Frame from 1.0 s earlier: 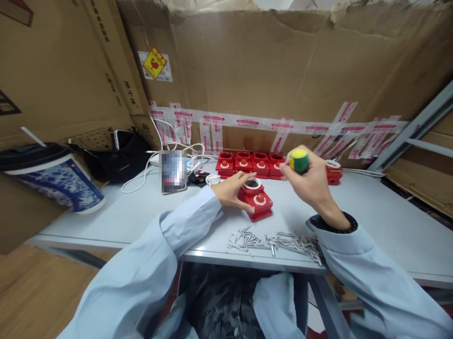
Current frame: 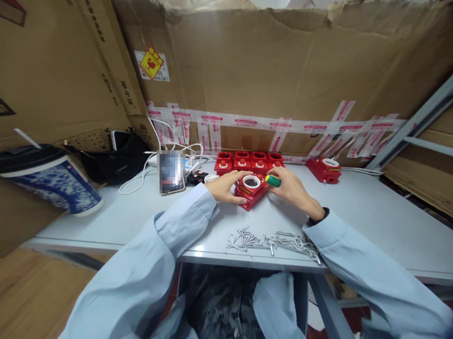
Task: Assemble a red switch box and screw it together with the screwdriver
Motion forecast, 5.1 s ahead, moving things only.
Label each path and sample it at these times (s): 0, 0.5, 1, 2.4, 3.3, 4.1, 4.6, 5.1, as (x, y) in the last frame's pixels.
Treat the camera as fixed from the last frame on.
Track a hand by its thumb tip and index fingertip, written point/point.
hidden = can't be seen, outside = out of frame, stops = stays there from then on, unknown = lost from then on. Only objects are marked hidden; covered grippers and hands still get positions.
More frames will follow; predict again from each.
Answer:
green and yellow screwdriver: (272, 180) (279, 175) (308, 225) (321, 169) (291, 218) (317, 194) (313, 198) (311, 202)
red switch box with white ring: (251, 190) (251, 197) (251, 198) (245, 194) (249, 201) (247, 197) stops
small metal hammer on white string: hidden hidden hidden (291, 183) hidden (288, 214) stops
left hand: (246, 203)/(255, 176) (250, 201)/(250, 192) (259, 204)/(249, 192) (276, 219)/(281, 205) (265, 206)/(269, 200) (260, 206)/(274, 200) (260, 208)/(276, 195) (262, 209)/(274, 190)
right hand: (269, 187)/(266, 178) (268, 179)/(269, 179) (303, 230)/(311, 235) (298, 172)/(302, 177) (289, 216)/(286, 218) (318, 178)/(317, 185) (314, 186)/(315, 192) (313, 191)/(314, 197)

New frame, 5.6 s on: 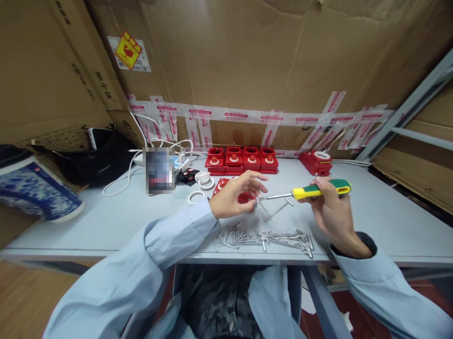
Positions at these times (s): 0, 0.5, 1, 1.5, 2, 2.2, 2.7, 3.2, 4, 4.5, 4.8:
green and yellow screwdriver: (309, 191) (307, 190) (308, 198) (292, 201) (288, 209) (288, 210) (296, 210) (297, 206) (296, 205) (297, 205) (300, 207)
red switch box with white ring: (237, 193) (237, 193) (237, 193) (232, 188) (228, 187) (236, 192) (238, 193) (237, 185) (238, 188) (237, 188) (238, 197)
left hand: (255, 205)/(266, 182) (262, 202)/(268, 185) (262, 199)/(266, 190) (261, 205)/(273, 197) (256, 206)/(261, 201) (249, 209)/(251, 205) (235, 207)/(250, 181) (240, 199)/(244, 169) (239, 204)/(245, 173) (238, 204)/(244, 173) (237, 209)/(248, 181)
right hand: (316, 177)/(318, 184) (314, 176)/(314, 182) (315, 184)/(315, 190) (294, 198)/(297, 196) (291, 213)/(286, 206) (291, 213)/(284, 207) (300, 214)/(294, 208) (303, 212)/(297, 202) (302, 211)/(296, 201) (303, 211)/(297, 201) (305, 213)/(298, 204)

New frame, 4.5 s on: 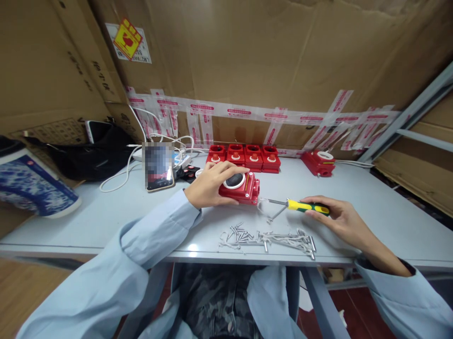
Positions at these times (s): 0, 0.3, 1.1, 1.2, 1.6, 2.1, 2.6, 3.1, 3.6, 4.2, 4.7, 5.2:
green and yellow screwdriver: (299, 205) (302, 208) (299, 212) (300, 212) (300, 212) (308, 202) (273, 186) (280, 183) (286, 182) stops
red switch box with white ring: (239, 187) (240, 196) (240, 197) stops
small metal hammer on white string: (280, 212) (280, 212) (280, 212) (280, 212) (280, 212) (279, 208) (269, 208) stops
left hand: (240, 203)/(247, 172) (238, 208)/(250, 180) (262, 201)/(260, 199) (262, 199)/(261, 198) (260, 197)/(259, 200) (254, 195)/(254, 198) (257, 195)/(258, 196) (256, 193)/(256, 195) (257, 196)/(255, 199) (259, 199)/(259, 200) (264, 200)/(259, 199) (262, 205)/(259, 199)
right hand: (305, 212)/(300, 202) (307, 214)/(300, 204) (305, 215)/(297, 209) (305, 215)/(297, 209) (307, 216)/(299, 210) (314, 203)/(307, 202) (262, 192)/(270, 199) (260, 197)/(271, 195) (265, 194)/(277, 191) (264, 196)/(277, 193) stops

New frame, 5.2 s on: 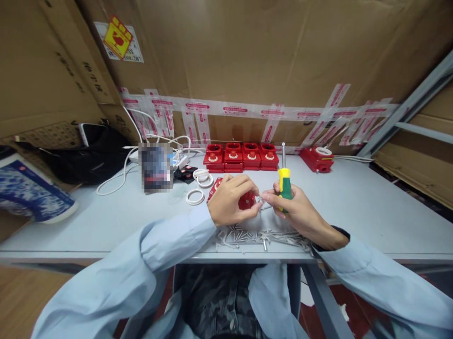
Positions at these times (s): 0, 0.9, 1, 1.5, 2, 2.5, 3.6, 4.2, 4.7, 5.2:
green and yellow screwdriver: (285, 182) (289, 194) (296, 202) (302, 208) (305, 207) (309, 210) (296, 208) (292, 212) stops
left hand: (261, 203)/(258, 197) (261, 194)/(259, 193) (261, 194)/(258, 191) (258, 193)/(257, 190) (259, 196)/(259, 194) (254, 204)/(258, 182) (239, 206)/(246, 174) (242, 210)/(249, 181) stops
right hand: (263, 196)/(276, 191) (289, 186)/(282, 196) (296, 197)/(290, 197) (299, 208)/(297, 205) (301, 212)/(300, 204) (307, 214)/(305, 207) (294, 211)/(290, 206) (292, 217)/(294, 211) (287, 215)/(288, 216) (286, 215)/(286, 217)

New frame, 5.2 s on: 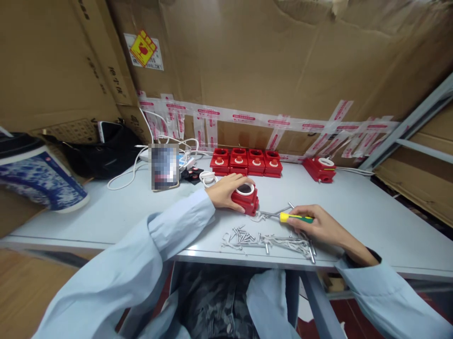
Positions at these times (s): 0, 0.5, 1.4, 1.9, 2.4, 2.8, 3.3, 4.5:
green and yellow screwdriver: (290, 218) (287, 214) (299, 209) (304, 198) (292, 204) (302, 197) stops
red switch box with white ring: (243, 198) (243, 198) (241, 195) (247, 190) (260, 203) (265, 203) (263, 204) (260, 204)
left hand: (245, 212)/(253, 186) (243, 209)/(260, 197) (242, 208)/(253, 209) (251, 202)/(262, 200) (270, 213)/(280, 210) (277, 213)/(284, 208) (278, 215)/(283, 209) (262, 214)/(277, 208)
right hand: (287, 221)/(287, 223) (284, 217)/(282, 217) (293, 213)/(290, 211) (299, 198)/(302, 204) (288, 199)/(286, 203) (300, 192)/(300, 192) (296, 197)/(299, 189) (297, 198)/(301, 190)

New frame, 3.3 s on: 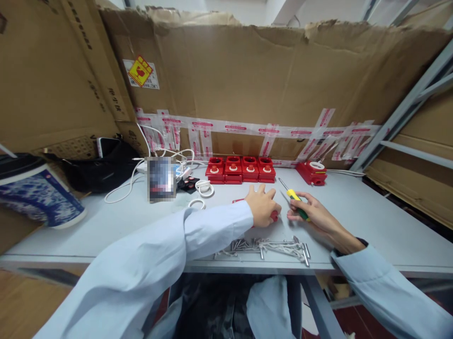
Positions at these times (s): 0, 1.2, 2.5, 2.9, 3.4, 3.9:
green and yellow screwdriver: (296, 201) (298, 200) (308, 200) (309, 183) (306, 176) (304, 169)
red switch box with white ring: (259, 210) (256, 210) (285, 197) (300, 180) (297, 175) (296, 175)
small metal hammer on white string: hidden hidden (272, 205) (287, 194) stops
left hand: (273, 220)/(278, 214) (258, 220)/(272, 213) (233, 206)/(237, 201) (234, 209)/(237, 204) stops
right hand: (290, 201)/(293, 194) (291, 202)/(295, 194) (293, 207)/(298, 195) (298, 185)/(311, 188) (297, 177)/(307, 178) (294, 175)/(307, 174)

